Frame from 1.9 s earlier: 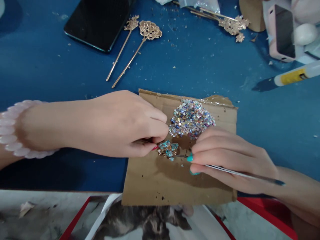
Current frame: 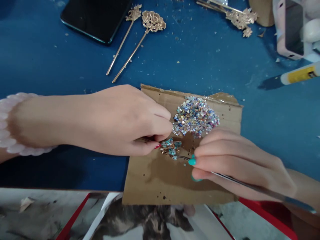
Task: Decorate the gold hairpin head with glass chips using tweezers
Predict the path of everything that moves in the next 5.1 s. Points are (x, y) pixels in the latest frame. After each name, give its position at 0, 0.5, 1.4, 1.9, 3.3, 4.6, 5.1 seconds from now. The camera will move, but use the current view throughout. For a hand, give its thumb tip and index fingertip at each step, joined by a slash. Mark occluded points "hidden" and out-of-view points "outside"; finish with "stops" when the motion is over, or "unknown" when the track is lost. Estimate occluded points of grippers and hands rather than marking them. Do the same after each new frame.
metal tweezers: (243, 183) (241, 170) (239, 168) (271, 151) (259, 138) (257, 139) (259, 145)
right hand: (193, 169)/(196, 169) (194, 165)/(194, 166) (194, 165)/(194, 165) (220, 148)/(225, 149) (209, 135)/(211, 137) (207, 134)/(208, 137) (214, 147)/(215, 144)

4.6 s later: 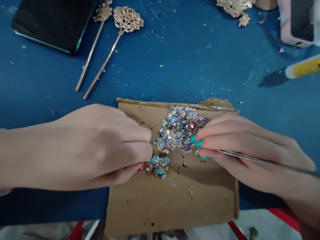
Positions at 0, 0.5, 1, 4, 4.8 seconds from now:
metal tweezers: (254, 159) (255, 170) (236, 200) (232, 205) (238, 204)
right hand: (198, 148)/(199, 153) (203, 167)/(205, 163) (184, 187)/(188, 186) (189, 191)/(185, 188) (179, 184)/(182, 181)

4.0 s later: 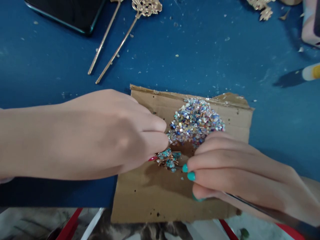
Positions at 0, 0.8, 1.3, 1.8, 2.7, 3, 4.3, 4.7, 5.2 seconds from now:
metal tweezers: (249, 203) (253, 203) (250, 202) (260, 205) (246, 167) (283, 151) (243, 158) (242, 130) (252, 143)
gold hairpin decorated with turquoise chips: hidden hidden hidden (169, 159) (167, 155) (173, 154) (172, 164) stops
right hand: (202, 187)/(195, 184) (189, 179)/(191, 177) (196, 189)/(196, 184) (203, 194)/(203, 186) (200, 160)/(200, 161) (230, 140)/(234, 144) (208, 151)/(213, 152) (211, 126)/(212, 127) (217, 133)/(219, 137)

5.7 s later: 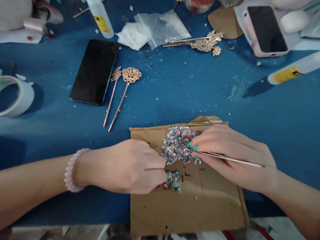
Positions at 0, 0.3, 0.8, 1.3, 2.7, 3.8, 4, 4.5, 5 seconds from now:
metal tweezers: (225, 157) (222, 158) (226, 161) (226, 159) (237, 168) (230, 160) (229, 162) (230, 163) (227, 162)
right hand: (196, 147)/(197, 153) (192, 150)/(194, 154) (197, 151)/(196, 159) (193, 150)/(195, 155) (200, 162)/(202, 169) (193, 147)/(193, 152) (194, 149)/(193, 154) (196, 150)/(194, 153) (195, 150)/(193, 158)

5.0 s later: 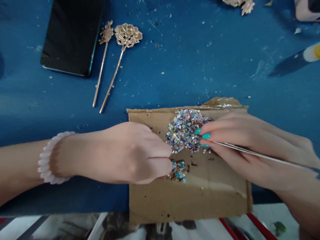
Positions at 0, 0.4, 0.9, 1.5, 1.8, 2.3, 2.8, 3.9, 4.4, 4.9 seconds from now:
metal tweezers: (253, 153) (253, 154) (252, 151) (252, 152) (252, 152) (251, 153) (250, 154) (247, 151) (248, 152) (250, 155)
right hand: (207, 137)/(205, 147) (208, 140)/(207, 143) (208, 138)/(209, 142) (207, 140)/(208, 142) (207, 143)/(208, 143) (208, 136)/(207, 142) (207, 138)/(207, 144) (208, 136)/(206, 143) (210, 146)/(211, 144) (212, 148)/(211, 147)

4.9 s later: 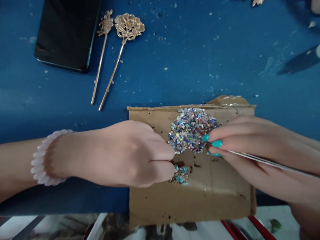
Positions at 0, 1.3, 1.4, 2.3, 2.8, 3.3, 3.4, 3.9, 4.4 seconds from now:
right hand: (217, 150)/(216, 149) (210, 143)/(212, 147) (210, 142)/(212, 147) (209, 138)/(210, 146) (214, 149)/(211, 147) (210, 144)/(213, 145) (210, 143)/(211, 144) (210, 142)/(208, 145) (219, 144)/(215, 147)

